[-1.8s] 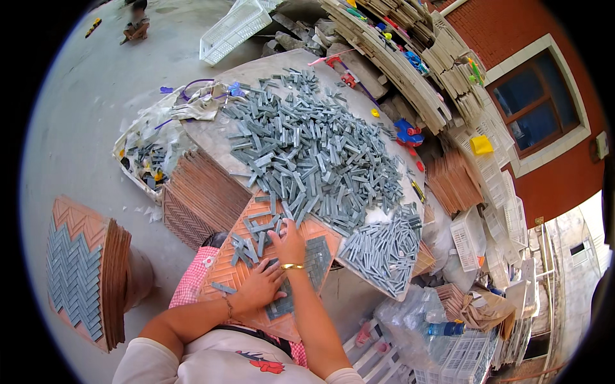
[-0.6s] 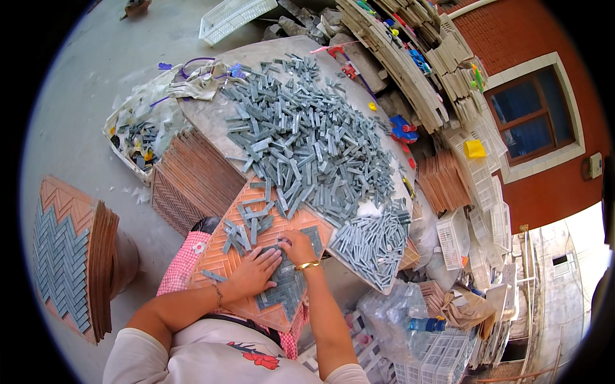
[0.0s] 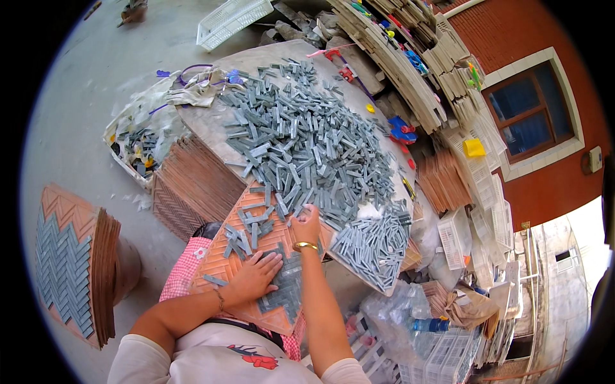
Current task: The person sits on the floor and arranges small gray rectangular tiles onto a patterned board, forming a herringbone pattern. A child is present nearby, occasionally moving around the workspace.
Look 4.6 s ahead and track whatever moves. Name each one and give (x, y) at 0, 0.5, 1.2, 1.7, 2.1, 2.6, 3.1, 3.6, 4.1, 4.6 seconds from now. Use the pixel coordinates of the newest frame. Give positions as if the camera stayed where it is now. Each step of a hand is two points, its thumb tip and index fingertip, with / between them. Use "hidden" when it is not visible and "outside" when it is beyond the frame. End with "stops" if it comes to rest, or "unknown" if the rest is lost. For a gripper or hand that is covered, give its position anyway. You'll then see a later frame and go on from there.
gray rectangular tile: (303, 212) (276, 243) (275, 246) hidden hidden hidden hidden hidden hidden hidden
gray rectangular tile: hidden hidden hidden (285, 219) (282, 239) hidden hidden hidden hidden hidden
gray rectangular tile: hidden hidden hidden hidden hidden (281, 203) (281, 209) (277, 238) (266, 238) (265, 233)
left hand: (276, 288)/(280, 262) (267, 293)/(276, 269) (251, 279)/(258, 258) (261, 279)/(264, 255) (261, 279)/(265, 257) (168, 161)/(164, 141) (193, 243)/(194, 232) (215, 255)/(220, 247) (249, 268)/(258, 258) (255, 266)/(265, 245)
right hand: (290, 216)/(304, 206) (282, 238)/(287, 240) (269, 244)/(282, 245) (279, 219)/(286, 218) (287, 243)/(286, 240) (283, 210)/(292, 208) (288, 220)/(291, 213) (286, 241)/(287, 233) (276, 242)/(276, 234) (273, 233)/(275, 226)

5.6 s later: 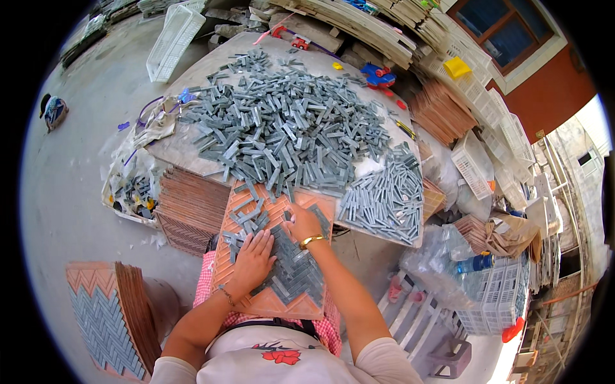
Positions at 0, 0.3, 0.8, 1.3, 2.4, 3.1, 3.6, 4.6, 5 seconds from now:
gray rectangular tile: (287, 216) (283, 225) (289, 229) hidden hidden hidden hidden hidden hidden
gray rectangular tile: hidden hidden hidden hidden hidden (279, 184) (284, 198) (272, 222) (273, 223)
right hand: (286, 223)/(289, 210) (285, 233)/(280, 216) (289, 238)/(282, 221) (290, 238)/(290, 225) (286, 221)/(284, 210) (279, 191)/(286, 185) (283, 189)/(289, 187) (272, 224)/(278, 216) (279, 221)/(280, 218)

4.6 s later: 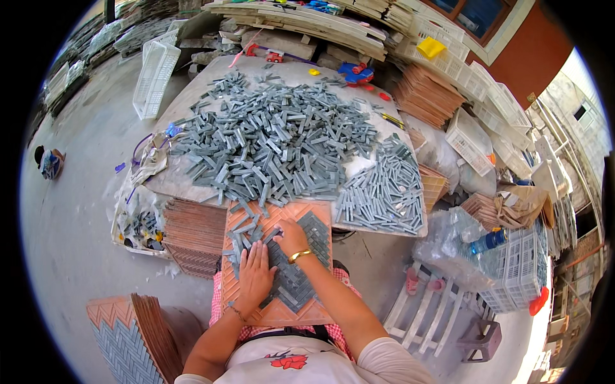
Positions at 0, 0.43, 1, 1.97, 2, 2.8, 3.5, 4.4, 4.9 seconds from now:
gray rectangular tile: hidden hidden (265, 212) (267, 231) (269, 229) hidden hidden hidden hidden
gray rectangular tile: hidden hidden hidden hidden hidden (291, 211) (281, 224) hidden hidden
right hand: (272, 237)/(277, 229) (278, 233)/(279, 231) (269, 222)/(272, 217) (274, 229)/(274, 224) (273, 230)/(273, 225) (290, 216)/(290, 209) (284, 232)/(285, 223) (298, 224)/(299, 223) (304, 219)/(306, 217)

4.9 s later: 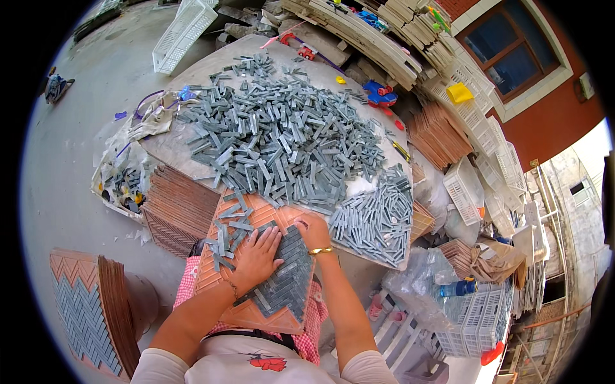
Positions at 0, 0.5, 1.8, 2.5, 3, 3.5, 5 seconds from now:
gray rectangular tile: hidden hidden hidden (288, 185) (279, 210) (270, 214) hidden
left hand: (282, 262)/(278, 234) (285, 260)/(281, 232) (285, 259)/(281, 233) (285, 259)/(281, 232) (286, 260)/(282, 233) (285, 259)/(281, 233) (278, 251)/(264, 226)
right hand: (295, 224)/(296, 223) (288, 194)/(295, 187) (283, 203)/(287, 195) (283, 187)/(290, 180) (286, 215)/(283, 206) (282, 212)/(278, 207) (269, 205)/(274, 200)

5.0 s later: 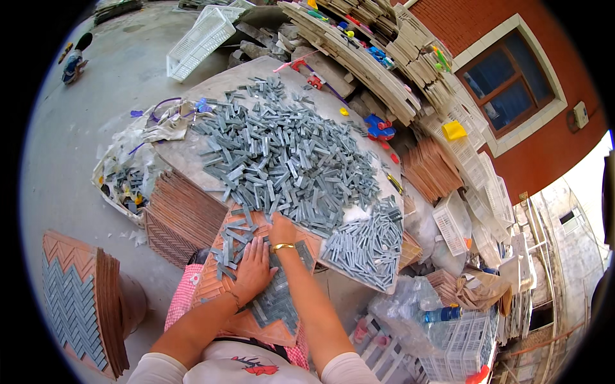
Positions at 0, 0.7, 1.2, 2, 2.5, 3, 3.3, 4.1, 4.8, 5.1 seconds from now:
gray rectangular tile: hidden (283, 235) (289, 234) (267, 232) hidden hidden hidden hidden hidden hidden
gray rectangular tile: hidden hidden hidden hidden (270, 217) (262, 229) (265, 233) hidden hidden hidden
right hand: (270, 225)/(275, 220) (287, 241)/(287, 236) (294, 238)/(291, 236) (275, 228)/(274, 226) (276, 225)/(273, 224) (273, 232)/(270, 227) (275, 236)/(273, 228) (264, 229)/(262, 226) (301, 283)/(300, 276) (308, 308)/(306, 302)

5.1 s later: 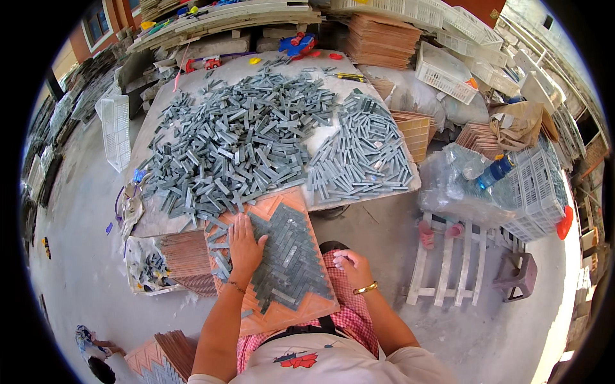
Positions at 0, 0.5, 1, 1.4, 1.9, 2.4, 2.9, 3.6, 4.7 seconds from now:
gray rectangular tile: hidden hidden hidden hidden (299, 268) (269, 293) (271, 290) (264, 299) (259, 301)
left hand: (264, 236)/(244, 216) (265, 257)/(236, 240) (268, 259)/(240, 242) (277, 261)/(251, 240) (293, 317)/(287, 295) (259, 324)/(248, 318) (262, 319)/(250, 312) (249, 319)/(239, 311) (245, 317)/(236, 314)
right hand: (338, 259)/(334, 255) (334, 260)/(331, 256) (331, 262)/(329, 257) (327, 263)/(325, 259) (298, 270)/(295, 265) (274, 293)/(270, 289) (268, 294)/(267, 289) (259, 306)/(253, 296) (265, 310)/(258, 294)

